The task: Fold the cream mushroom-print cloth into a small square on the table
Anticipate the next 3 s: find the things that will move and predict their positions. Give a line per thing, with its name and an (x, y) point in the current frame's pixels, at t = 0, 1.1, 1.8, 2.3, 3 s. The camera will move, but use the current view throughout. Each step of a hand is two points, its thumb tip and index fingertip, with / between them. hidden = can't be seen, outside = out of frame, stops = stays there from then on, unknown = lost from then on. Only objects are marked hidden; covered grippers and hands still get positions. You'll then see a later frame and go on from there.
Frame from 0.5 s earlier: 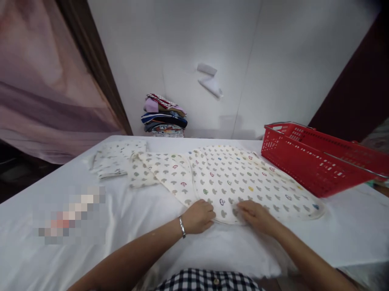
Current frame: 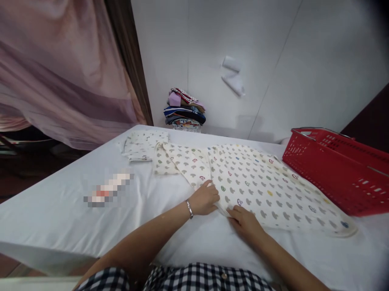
cream mushroom-print cloth: (243, 179) (229, 179) (223, 189) (228, 183) (213, 181)
left hand: (217, 206)/(215, 203) (202, 212)/(196, 217) (149, 192)/(153, 195) (149, 193)/(152, 194) (145, 196)/(149, 192)
right hand: (231, 217)/(228, 220) (193, 171)/(195, 171) (154, 203)/(154, 203) unknown

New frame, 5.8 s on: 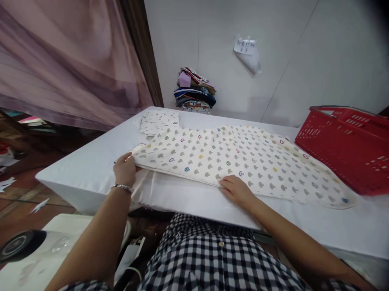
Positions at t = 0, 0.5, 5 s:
cream mushroom-print cloth: (234, 160) (238, 156) (215, 153)
left hand: (134, 157)/(133, 153) (136, 157)/(137, 152) (255, 148)/(257, 150)
right hand: (223, 189)/(220, 186) (227, 182)/(221, 181) (286, 141)/(289, 142)

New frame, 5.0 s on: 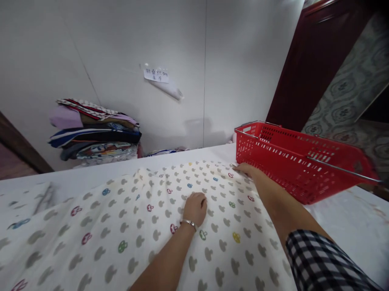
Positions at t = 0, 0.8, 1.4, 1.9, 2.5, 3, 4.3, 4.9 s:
cream mushroom-print cloth: (155, 226) (131, 242) (128, 242) (129, 244) (132, 237) (143, 227) hidden (149, 216)
left hand: (205, 201)/(209, 202) (190, 184)/(199, 187) (205, 195)/(205, 188) (201, 192)/(199, 193) (206, 193)/(207, 189) (206, 197)/(209, 197) (208, 202)/(211, 202) (210, 200)/(212, 201)
right hand: (232, 169)/(235, 168) (209, 201)/(204, 189) (211, 187)/(208, 189) (209, 193)/(205, 188) (223, 177)/(219, 177) (234, 163)/(231, 164) unknown

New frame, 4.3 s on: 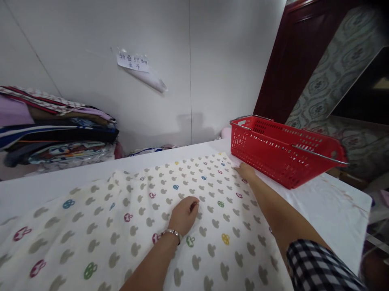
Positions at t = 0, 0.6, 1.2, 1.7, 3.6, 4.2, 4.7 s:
cream mushroom-print cloth: hidden (128, 226) (138, 223) (182, 221) stops
left hand: (196, 205)/(198, 204) (198, 203)/(200, 202) (193, 201)/(192, 189) (193, 200)/(192, 189) outside unknown

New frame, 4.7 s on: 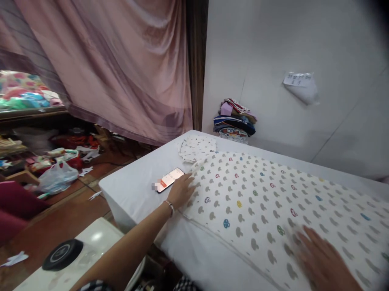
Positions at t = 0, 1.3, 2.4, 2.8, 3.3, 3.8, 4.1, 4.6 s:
cream mushroom-print cloth: (280, 210) (289, 223) (288, 226) (275, 208) (272, 207) (276, 208) (276, 204) (276, 203)
left hand: (194, 186)/(195, 179) (230, 159)/(222, 167) (232, 163)/(229, 163) (219, 135)/(218, 134) (210, 147)/(207, 148) (196, 167)/(195, 162) (184, 175)/(184, 171) (189, 186)/(181, 188)
right hand: (304, 257)/(297, 235) (236, 214)/(231, 203) (238, 214)/(232, 204) (237, 213)/(231, 205) (238, 216)/(232, 205) (238, 213)/(232, 204) stops

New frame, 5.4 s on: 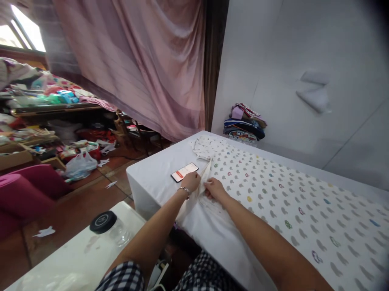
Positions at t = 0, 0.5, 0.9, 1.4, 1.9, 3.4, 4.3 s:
cream mushroom-print cloth: (289, 210) (282, 203) (284, 203) (283, 202) (278, 199) (273, 184) (281, 191)
left hand: (197, 176)/(198, 180) (197, 174)/(198, 179) (195, 174)/(196, 178) (202, 180)/(202, 179) (206, 189)/(208, 187) (202, 192)/(205, 191) (204, 193)/(207, 193)
right hand: (204, 183)/(206, 181) (202, 181)/(203, 177) (201, 181)/(203, 177) (201, 186)/(202, 180) (217, 162)/(216, 162) unknown

